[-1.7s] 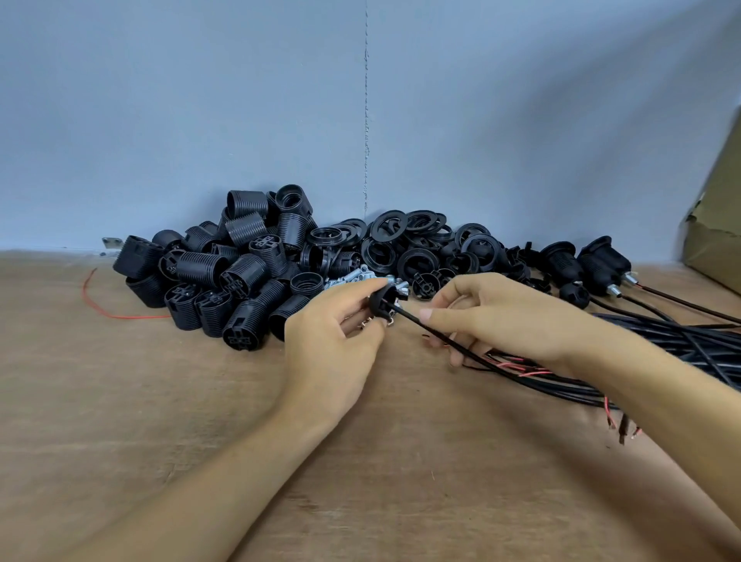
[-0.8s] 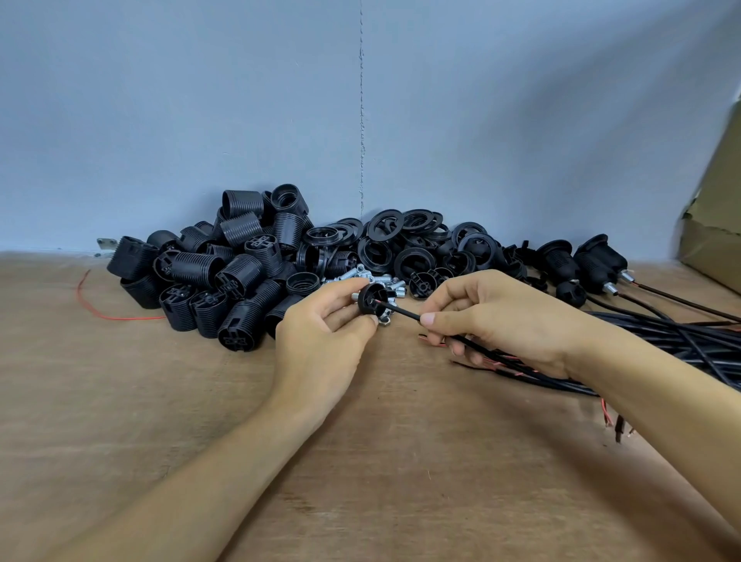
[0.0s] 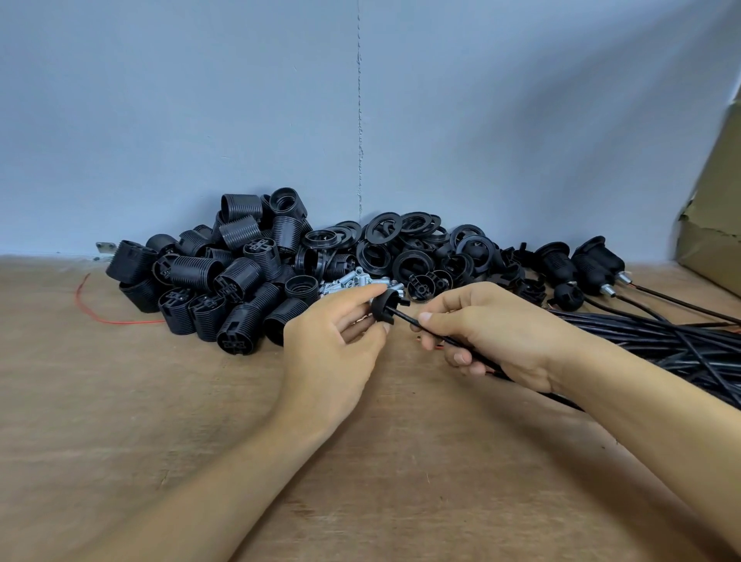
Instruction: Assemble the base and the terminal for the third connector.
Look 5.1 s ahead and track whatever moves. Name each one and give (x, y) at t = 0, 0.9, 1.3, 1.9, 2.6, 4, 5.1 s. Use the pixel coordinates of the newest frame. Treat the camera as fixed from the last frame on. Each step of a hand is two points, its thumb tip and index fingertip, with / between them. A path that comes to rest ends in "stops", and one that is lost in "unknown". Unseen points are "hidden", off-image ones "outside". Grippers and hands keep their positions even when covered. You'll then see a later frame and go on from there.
black socket cap with metal stem: (384, 306) (396, 310) (374, 307) (419, 306) (424, 298) (419, 326) (430, 341)
black two-wire cable: (477, 356) (477, 373) (469, 360) (457, 364) (470, 266) (530, 311) (535, 314)
left hand: (384, 326)/(391, 279) (377, 295)/(390, 297) (362, 295)/(373, 299) (417, 317)/(406, 319) (409, 323)/(416, 321) (387, 336)/(392, 331) (296, 337)/(322, 294)
right hand: (418, 319)/(420, 334) (404, 319)/(421, 312) (413, 320)/(410, 334) (419, 279)/(401, 288) (429, 277)/(403, 281) (411, 337)/(397, 305) (420, 340)/(401, 345)

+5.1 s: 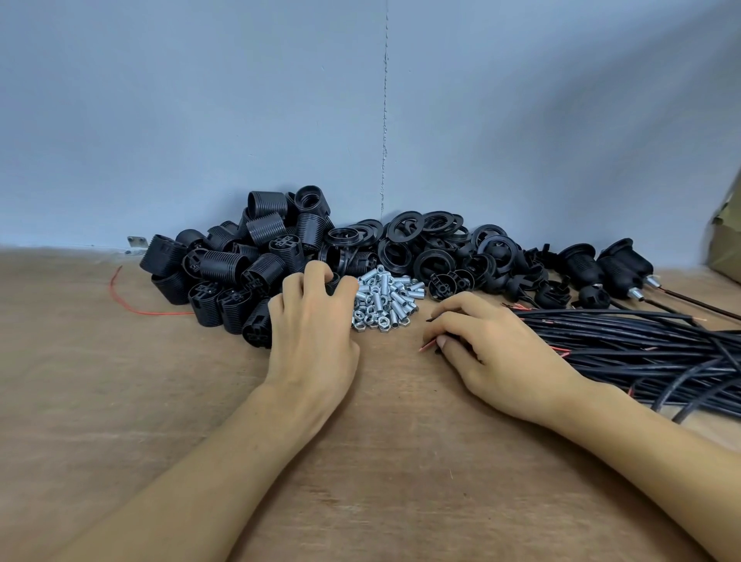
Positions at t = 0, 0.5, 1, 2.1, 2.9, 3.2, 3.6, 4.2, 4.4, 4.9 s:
black socket cap with metal stem: (452, 340) (457, 311) (465, 318) (462, 331) (464, 328) (463, 329) (466, 335) (461, 337) (462, 339) (460, 332)
black two-wire cable: (562, 315) (573, 310) (577, 314) (595, 306) (597, 303) (595, 302) (601, 307) (611, 314) stops
black threaded socket housing: hidden (363, 284) (408, 335) (404, 331) (408, 335) (408, 334) (412, 345) (407, 341) (409, 343) (406, 337)
left hand: (319, 332)/(345, 290) (353, 324)/(389, 286) (405, 349)/(423, 298) (425, 347)/(406, 312) (424, 352)/(414, 320) (424, 351)/(419, 319) (418, 359)/(427, 326) (424, 355)/(430, 324) (424, 357)/(428, 326) (422, 351)/(423, 321)
right hand: (442, 338)/(423, 343) (439, 315)/(427, 310) (446, 323)/(430, 320) (433, 332)/(442, 337) (436, 332)/(445, 338) (437, 336)/(444, 340) (435, 339)/(444, 347) (429, 339)/(431, 344) (430, 342)/(431, 348) (434, 337)/(433, 341)

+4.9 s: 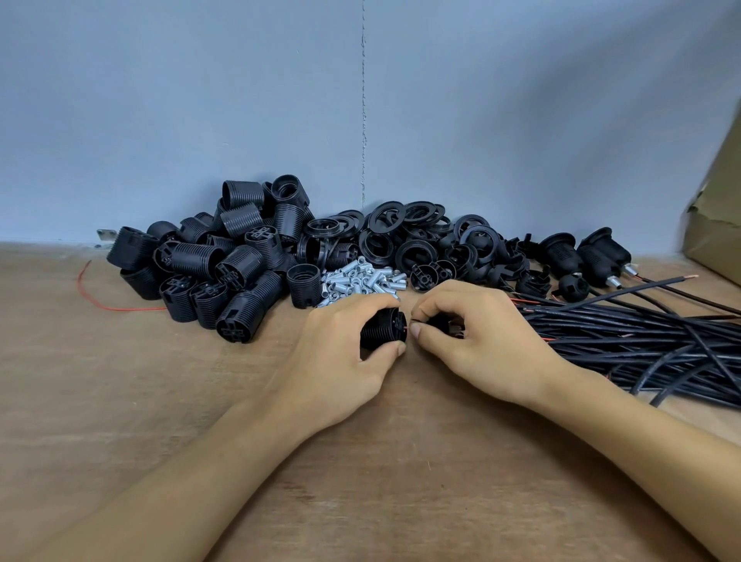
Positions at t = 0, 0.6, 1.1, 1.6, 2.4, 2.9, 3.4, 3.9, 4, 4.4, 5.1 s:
left hand: (402, 343)/(403, 312) (408, 346)/(403, 310) (414, 347)/(410, 317) (399, 343)/(395, 305) (402, 334)/(399, 291) (403, 338)/(399, 296) (404, 352)/(407, 315) (410, 353)/(407, 313) (411, 353)/(410, 317) (412, 356)/(411, 328) (415, 357)/(409, 322)
right hand: (414, 329)/(412, 333) (415, 330)/(416, 335) (417, 334)/(417, 338) (412, 318)/(406, 317) (411, 321)/(407, 326) (412, 322)/(411, 330) (412, 335)/(414, 339) stops

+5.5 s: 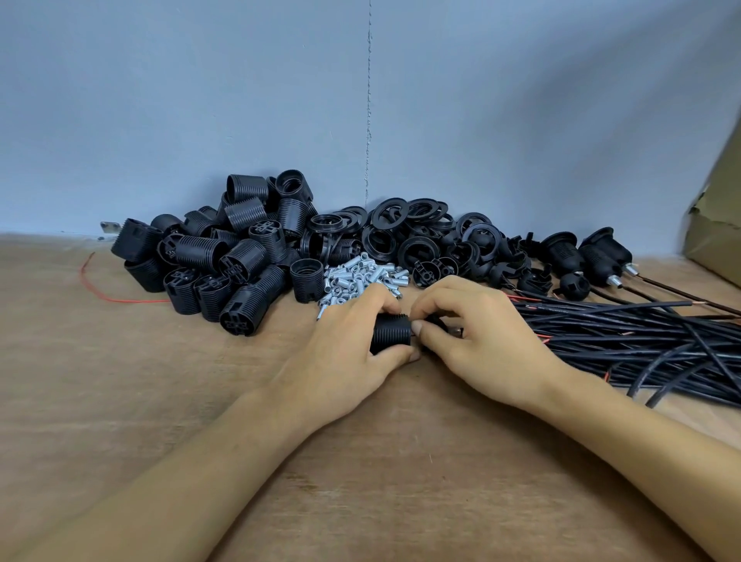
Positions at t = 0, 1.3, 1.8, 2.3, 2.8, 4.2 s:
black socket cap with metal stem: (434, 326) (417, 322) (418, 323) (440, 304) (443, 328) (433, 323)
black two-wire cable: (591, 307) (568, 313) (566, 315) (568, 293) (576, 293) (576, 292)
black threaded socket housing: (391, 333) (387, 315) (391, 317) (410, 306) (408, 331) (404, 322)
left hand: (419, 352)/(400, 315) (427, 316)/(400, 303) (419, 308)/(403, 305) (408, 330)/(396, 280) (421, 353)/(404, 321) (407, 337)/(396, 304)
right hand: (415, 324)/(409, 320) (409, 338)/(396, 313) (410, 334)/(396, 303) (435, 320)/(423, 285) (433, 310)/(420, 315) (421, 239)/(425, 225)

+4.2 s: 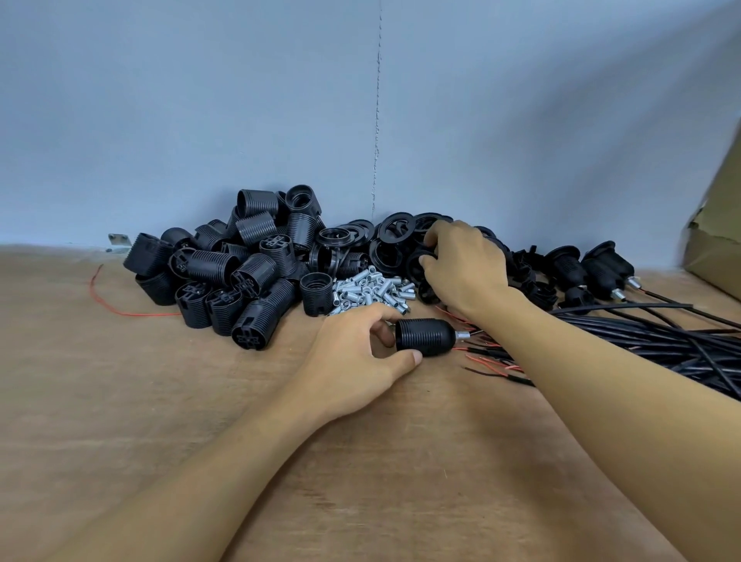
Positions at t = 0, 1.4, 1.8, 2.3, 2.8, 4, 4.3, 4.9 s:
black socket cap with metal stem: (443, 337) (442, 314) (444, 308) (442, 309) (442, 313) (453, 297) (449, 305) (459, 289)
black two-wire cable: (585, 308) (580, 316) (597, 319) (597, 320) (595, 319) (596, 317) (597, 317) (605, 316)
black threaded socket housing: (415, 336) (416, 313) (416, 307) (415, 307) (414, 312) (424, 295) (420, 302) (432, 286)
black plastic shade ring: (419, 264) (395, 306) (394, 302) (393, 301) (394, 308) (404, 289) (399, 299) (414, 283)
left hand: (418, 351)/(406, 318) (393, 320)/(392, 327) (392, 320)/(393, 307) (391, 320)/(394, 309) (390, 301)/(391, 321) (398, 284)/(395, 316) (366, 274)/(405, 304) (368, 272)/(397, 287)
right hand: (429, 253)/(432, 239) (434, 325)/(427, 300) (441, 314)/(431, 305) (437, 317)/(430, 307) (441, 319)/(433, 316) (451, 304)/(448, 305) (445, 313)/(435, 308) (453, 296)/(453, 300)

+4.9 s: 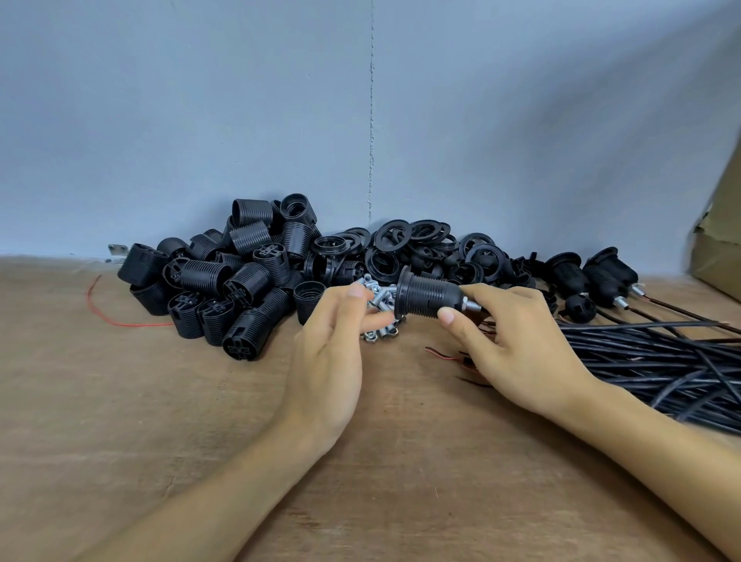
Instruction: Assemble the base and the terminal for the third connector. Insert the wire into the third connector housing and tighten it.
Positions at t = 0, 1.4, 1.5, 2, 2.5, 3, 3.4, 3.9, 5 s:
black socket cap with metal stem: (452, 299) (454, 296) (453, 299) (442, 319) (451, 291) (489, 253) (598, 233) hidden (582, 256)
black two-wire cable: (602, 327) (605, 324) (606, 324) (593, 322) (611, 316) (655, 319) (720, 325) (720, 325) (670, 308)
black threaded socket housing: (425, 295) (429, 293) (428, 295) (416, 316) (426, 291) (466, 251) (585, 221) (573, 248) (569, 248)
black plastic shade ring: (403, 293) (412, 291) (410, 294) (396, 315) (405, 291) (450, 250) (577, 214) (568, 241) (562, 242)
left hand: (357, 283)/(388, 297) (361, 287)/(390, 292) (366, 287)/(395, 292) (358, 283)/(383, 278) (364, 284)/(396, 291) (378, 288)/(402, 282) (382, 286)/(412, 296) (408, 307)/(428, 338) (325, 328)/(320, 278)
right hand: (445, 306)/(447, 310) (443, 311)/(438, 294) (441, 311)/(435, 295) (431, 337)/(429, 320) (448, 314)/(446, 272) (484, 273)/(499, 239) (590, 250)/(610, 230) (560, 264)/(563, 248) (416, 332)/(423, 319)

